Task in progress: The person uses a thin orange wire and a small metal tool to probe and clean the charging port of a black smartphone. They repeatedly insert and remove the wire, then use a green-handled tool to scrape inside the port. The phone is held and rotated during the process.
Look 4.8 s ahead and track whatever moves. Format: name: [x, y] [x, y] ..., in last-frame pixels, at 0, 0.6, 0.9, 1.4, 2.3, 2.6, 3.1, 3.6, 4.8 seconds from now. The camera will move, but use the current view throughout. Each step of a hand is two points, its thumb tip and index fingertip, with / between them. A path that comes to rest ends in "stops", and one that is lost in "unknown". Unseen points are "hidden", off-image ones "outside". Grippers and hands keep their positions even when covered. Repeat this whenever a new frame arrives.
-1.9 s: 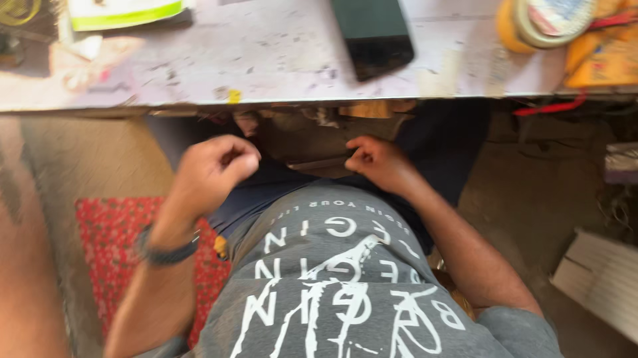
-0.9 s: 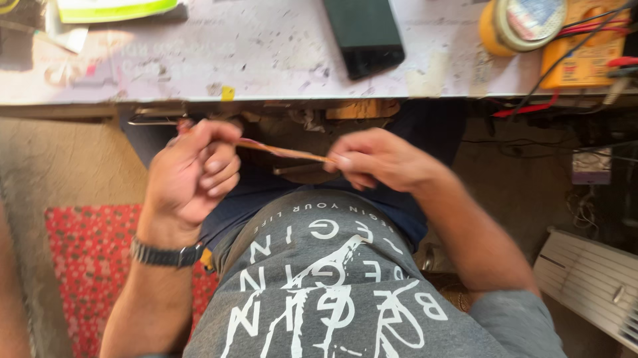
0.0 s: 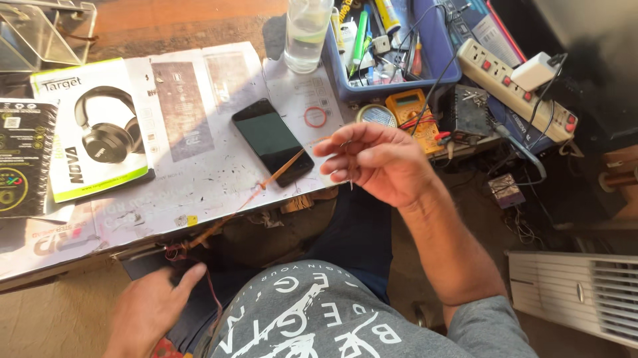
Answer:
black smartphone: [272, 141] [272, 141] [284, 136] [292, 135] [236, 147] [263, 168] [267, 183] [267, 185] [259, 191]
thin orange wire with metal pin: [261, 186] [272, 190] [282, 183] [291, 174] [292, 185] [289, 178] [284, 165] [280, 161] [278, 159]
left hand: [198, 265]/[181, 284] [268, 131]/[245, 124] [277, 130]/[247, 124] [313, 134]/[253, 85] [226, 132]/[252, 119] [277, 174]/[253, 113] [280, 181]/[260, 132] [282, 179]/[259, 136] [276, 175]/[258, 139]
right hand: [363, 150]/[342, 138] [320, 145]/[320, 136] [323, 141]/[322, 132] [312, 134]/[307, 123] [314, 151]/[317, 135] [308, 159]/[309, 145] [297, 148]/[299, 138] [290, 148]/[294, 137] [289, 148]/[293, 137]

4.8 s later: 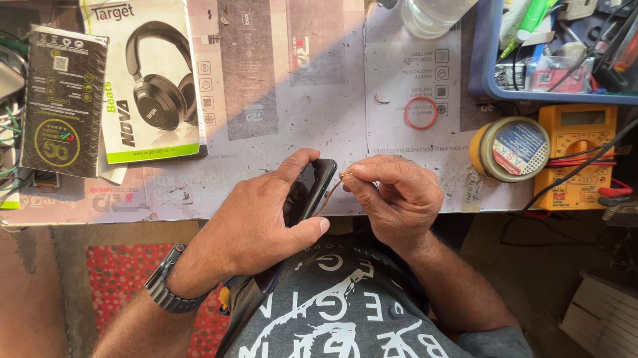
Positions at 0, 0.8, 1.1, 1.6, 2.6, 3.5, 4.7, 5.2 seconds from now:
thin orange wire with metal pin: [329, 196] [330, 184] [329, 185] [328, 189] [325, 194] [330, 193] [319, 202] [315, 201]
right hand: [347, 179]/[356, 170] [346, 175]/[354, 165] [345, 175]/[355, 165] [341, 178]/[351, 168] [334, 179]/[337, 171] [347, 176]/[355, 171] [324, 180]/[331, 174] [321, 184]/[327, 176]

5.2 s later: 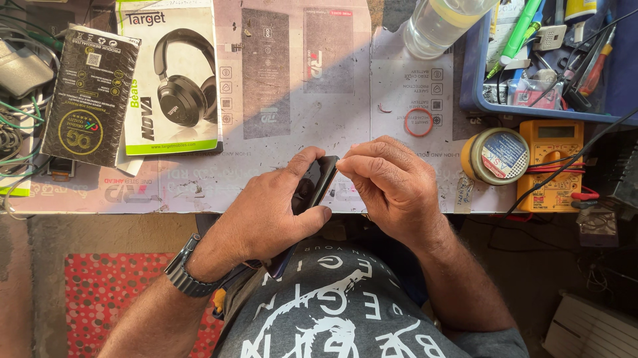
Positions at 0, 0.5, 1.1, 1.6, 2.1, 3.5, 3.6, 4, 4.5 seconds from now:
black smartphone: [304, 209] [304, 211] [303, 211] [301, 211] [298, 207] [288, 217] [289, 219] [310, 225] [316, 220]
thin orange wire with metal pin: [332, 187] [332, 187] [333, 186] [328, 190] [347, 203] [364, 224] [367, 223] [358, 230] [357, 221]
left hand: [324, 216]/[316, 153] [323, 217]/[315, 152] [320, 218]/[315, 157] [319, 217]/[316, 159] [313, 218]/[317, 150] [308, 216]/[310, 152] [310, 218]/[313, 155] [324, 238]/[332, 171] [333, 230]/[332, 161]
right hand: [338, 172]/[345, 164] [335, 168]/[343, 165] [337, 168]/[343, 164] [332, 164]/[339, 164] [369, 195]/[369, 186] [389, 202]/[389, 195] [391, 202]/[390, 196] [377, 211]/[378, 209] [375, 183]/[371, 183]

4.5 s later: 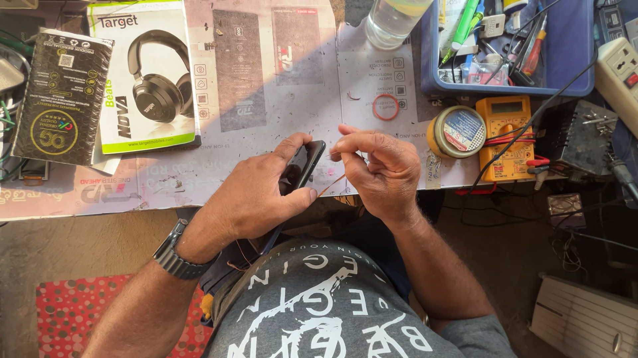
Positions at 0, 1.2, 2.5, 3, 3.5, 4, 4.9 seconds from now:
left hand: [309, 198]/[304, 139] [310, 188]/[302, 128] [311, 189]/[302, 127] [311, 189]/[303, 129] [312, 190]/[302, 127] [310, 188]/[303, 127] [306, 185]/[304, 128]
right hand: [344, 151]/[339, 148] [324, 144]/[328, 135] [325, 144]/[330, 143] [325, 141]/[330, 143] [322, 143]/[329, 143] [324, 141]/[330, 143] [323, 136]/[330, 137]

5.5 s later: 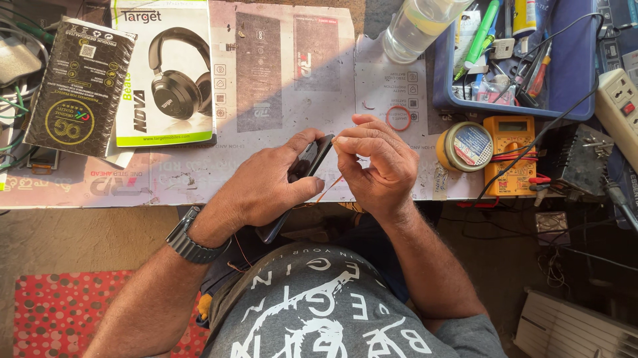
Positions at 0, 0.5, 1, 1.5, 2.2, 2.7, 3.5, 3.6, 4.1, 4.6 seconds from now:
black smartphone: [298, 186] [297, 187] [296, 185] [296, 185] [290, 177] [306, 167] [300, 157] [299, 156] [291, 167] [279, 169]
thin orange wire with metal pin: [330, 188] [328, 187] [327, 186] [326, 186] [314, 213] hidden hidden hidden hidden hidden
pen-like tool on an orange cord: hidden hidden hidden hidden hidden hidden hidden [396, 229] outside [531, 214]
left hand: [317, 189]/[316, 136] [319, 190]/[317, 138] [317, 189]/[317, 140] [317, 191]/[317, 137] [313, 179]/[317, 133] [322, 163]/[331, 124] [315, 152]/[323, 113] [312, 151]/[323, 115] [307, 161]/[320, 126] [298, 160]/[313, 122]
right hand: [334, 142]/[341, 144] [329, 145]/[337, 145] [331, 144]/[338, 145] [329, 144]/[336, 144] [331, 243]/[335, 241] [361, 220]/[380, 191] [361, 219]/[369, 196] [400, 256]/[402, 233] outside/[637, 342] unknown

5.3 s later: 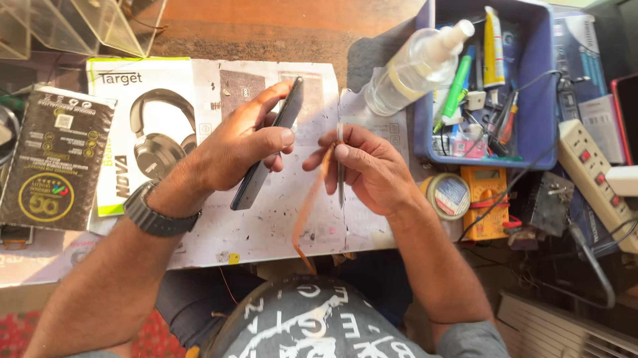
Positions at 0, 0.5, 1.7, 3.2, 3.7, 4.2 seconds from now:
black smartphone: [268, 144] [274, 139] [283, 157] [288, 165] stops
pen-like tool on an orange cord: [341, 164] [349, 157] [386, 148] [407, 135] [395, 142] [381, 156]
left hand: [287, 139]/[299, 93] [292, 132]/[304, 84] [301, 159]/[308, 101] [306, 167]/[309, 113] [307, 168]/[310, 113] [307, 170]/[312, 118]
right hand: [341, 151]/[322, 143] [344, 142]/[342, 124] [346, 154]/[341, 141] [358, 147]/[363, 136] [351, 152]/[353, 145] [336, 147]/[342, 140]

